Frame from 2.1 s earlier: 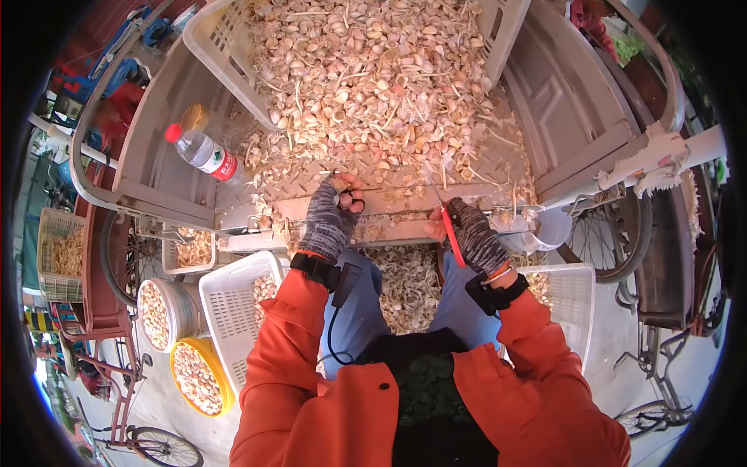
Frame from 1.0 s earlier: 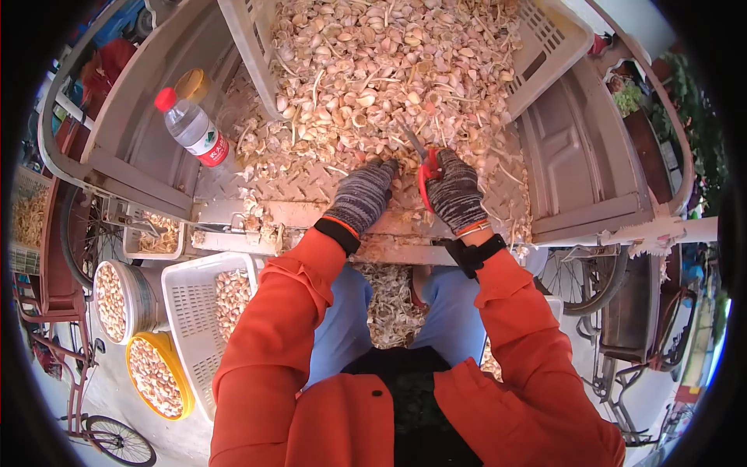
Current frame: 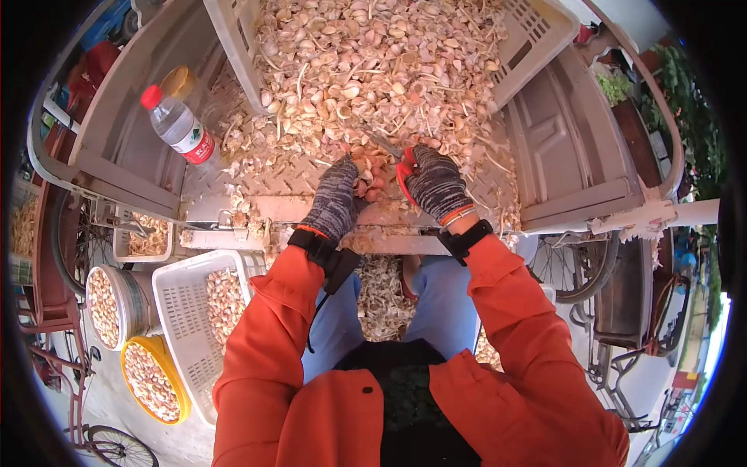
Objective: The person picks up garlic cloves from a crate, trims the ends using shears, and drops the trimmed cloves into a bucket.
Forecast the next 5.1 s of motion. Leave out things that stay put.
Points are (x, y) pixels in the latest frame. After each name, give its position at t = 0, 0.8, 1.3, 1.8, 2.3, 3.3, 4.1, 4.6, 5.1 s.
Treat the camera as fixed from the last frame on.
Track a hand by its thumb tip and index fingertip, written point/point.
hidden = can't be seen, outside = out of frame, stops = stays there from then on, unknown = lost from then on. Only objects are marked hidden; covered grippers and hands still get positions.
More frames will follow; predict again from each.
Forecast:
red-handled shears: (402, 159) (586, 301) (525, 313) (428, 246) (429, 308) (463, 200) (403, 261) (357, 145) (382, 173)
left hand: (359, 157)/(368, 162) (377, 167)/(381, 143) (384, 165)/(382, 153) (382, 228)/(384, 203) (336, 308)/(330, 291) (417, 192)/(412, 181) (365, 259)/(383, 258) (354, 156)/(349, 139) (351, 175)/(345, 165)
right hand: (403, 169)/(412, 154) (585, 282)/(590, 285) (521, 296)/(534, 288) (430, 250)/(441, 223) (411, 327)/(420, 314) (460, 211)/(468, 197) (403, 273)/(411, 255) (365, 157)/(370, 138) (390, 179)/(394, 163)

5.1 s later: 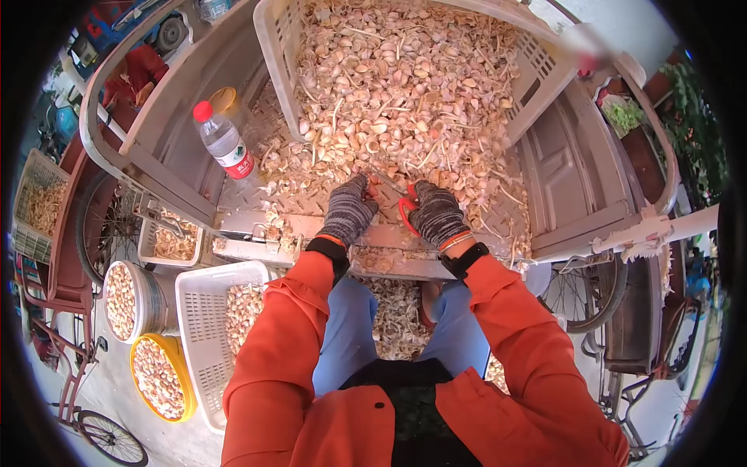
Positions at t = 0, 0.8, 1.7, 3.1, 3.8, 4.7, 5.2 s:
red-handled shears: (405, 201) (429, 213) (430, 187) (495, 229) (487, 227) (521, 247) (515, 342)
garlic clove: hidden hidden hidden hidden hidden (486, 224) (500, 317)
left hand: (378, 202)/(372, 192) (408, 222)/(414, 212) (405, 197)/(409, 191) (248, 341)/(237, 332) (449, 207)/(445, 179) (482, 227)/(479, 212) (499, 326)/(500, 309)
right hand: (412, 206)/(416, 192) (432, 225)/(444, 211) (436, 197)/(440, 181) (495, 234)/(508, 225) (492, 231)/(500, 219) (519, 272)/(527, 245) (510, 351)/(515, 343)

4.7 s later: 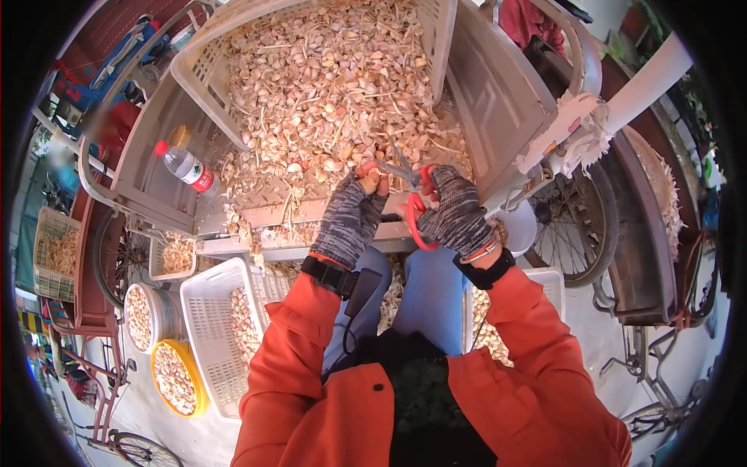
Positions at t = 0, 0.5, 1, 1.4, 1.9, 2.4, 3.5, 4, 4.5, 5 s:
red-handled shears: (414, 186) (439, 290) (418, 156) (425, 146) (436, 153) (430, 136) (380, 251) (381, 276) (395, 174) (400, 225)
garlic clove: (373, 173) (400, 260) hidden hidden hidden hidden hidden hidden hidden hidden
garlic clove: hidden hidden hidden hidden hidden hidden (333, 231) (347, 245) hidden hidden
left hand: (364, 176)/(367, 164) (398, 270)/(400, 252) (377, 184)/(379, 173) (388, 165)/(383, 153) (335, 181)/(347, 175) (372, 161)/(378, 157) (326, 236)/(330, 222) (343, 249)/(343, 239) (223, 292)/(227, 290) (363, 180)/(364, 159)
right hand: (418, 211)/(424, 183) (433, 301)/(442, 293) (416, 167)/(428, 156) (416, 156)/(424, 149) (434, 161)/(443, 155) (431, 141)/(439, 131) (369, 278)/(390, 252) (371, 288)/(388, 271) (392, 184)/(397, 166) (394, 237)/(390, 220)

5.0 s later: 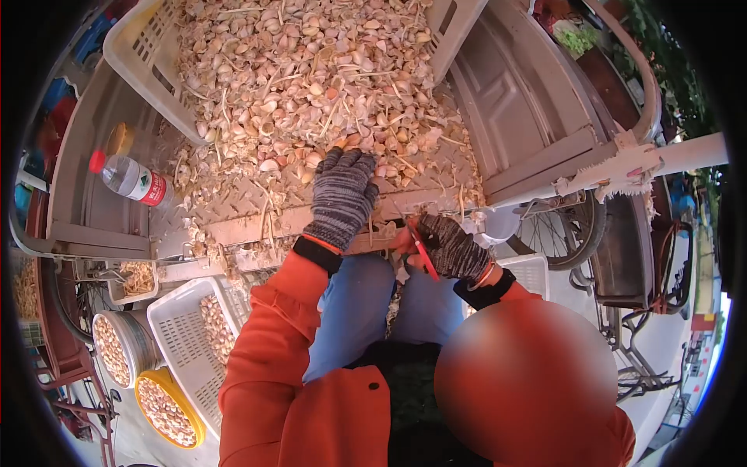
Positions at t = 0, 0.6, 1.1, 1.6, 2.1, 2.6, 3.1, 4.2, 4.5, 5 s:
red-handled shears: (418, 242) (420, 149) (449, 144) (437, 208) (392, 267) (418, 286) (409, 204) (427, 259) (424, 265) (409, 252)
garlic clove: hidden hidden hidden (401, 215) (368, 263) (370, 272) (229, 295) hidden hidden hidden
left hand: (367, 185)/(368, 158) (374, 166)/(377, 163) (388, 141)/(392, 148) (393, 217)/(394, 218) (376, 257)/(380, 245) (368, 276)/(370, 260) (222, 298)/(227, 292) (364, 256)/(356, 236) (377, 270)/(372, 248) (365, 249)/(364, 233)
right hand: (412, 256)/(404, 235) (428, 159)/(432, 142) (446, 155)/(448, 146) (418, 229)/(432, 207) (402, 262)/(409, 255) (410, 303)/(428, 278) (403, 219)/(413, 204) (424, 277)/(444, 247) (431, 278)/(438, 253) (406, 263)/(416, 241)

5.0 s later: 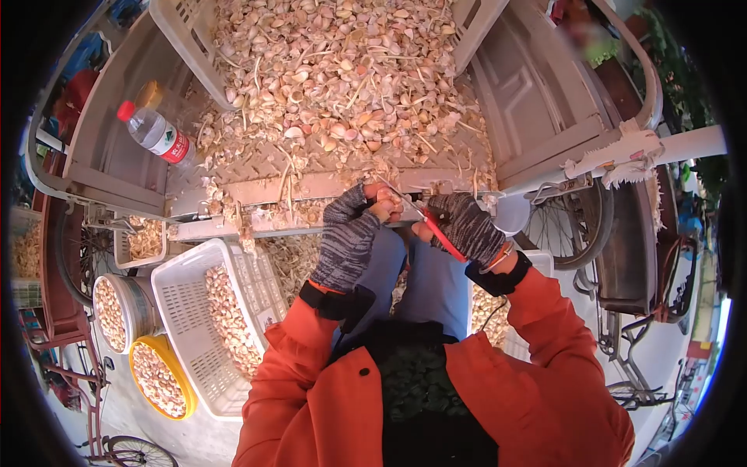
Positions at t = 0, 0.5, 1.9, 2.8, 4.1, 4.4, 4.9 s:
red-handled shears: (425, 216) (363, 137) (399, 171) (428, 166) (469, 204) (464, 223) (420, 139)
left hand: (385, 206)/(384, 192) (336, 150)/(343, 147) (374, 187)/(377, 180) (280, 227)/(282, 217) (427, 192)/(430, 182) (421, 204)/(423, 197) (398, 161)/(398, 155)
right hand: (421, 226)/(432, 207) (371, 145)/(371, 128) (401, 186)/(401, 156) (424, 168)/(432, 158) (463, 221)/(477, 196) (459, 233)/(464, 234) (410, 155)/(416, 138)

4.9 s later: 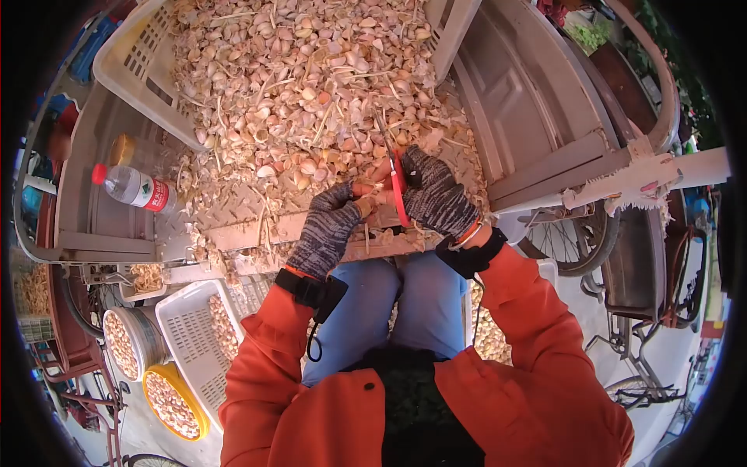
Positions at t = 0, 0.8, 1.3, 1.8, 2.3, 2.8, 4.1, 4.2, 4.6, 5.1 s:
red-handled shears: (394, 170) (428, 184) (390, 156) (438, 157) (423, 141) (436, 218) (403, 125) (401, 124) (426, 154) (452, 204)
garlic clove: hidden hidden hidden hidden hidden hidden hidden hidden (383, 179) (410, 226)
left hand: (368, 203)/(370, 194) (364, 180)/(362, 165) (358, 172)/(359, 159) (379, 158)/(386, 167) (388, 171)/(394, 167) (381, 223)/(389, 201) (227, 342)/(216, 329) (219, 339)/(198, 323) (383, 190)/(392, 178) (404, 232)/(413, 216)
right hand: (384, 190)/(390, 169) (432, 188)/(436, 176) (394, 164)/(399, 147) (428, 171)/(437, 158) (412, 155)/(417, 141) (428, 248)/(445, 212) (408, 138)/(413, 122) (402, 135)/(404, 120) (422, 166)/(429, 144) (437, 228)/(448, 204)

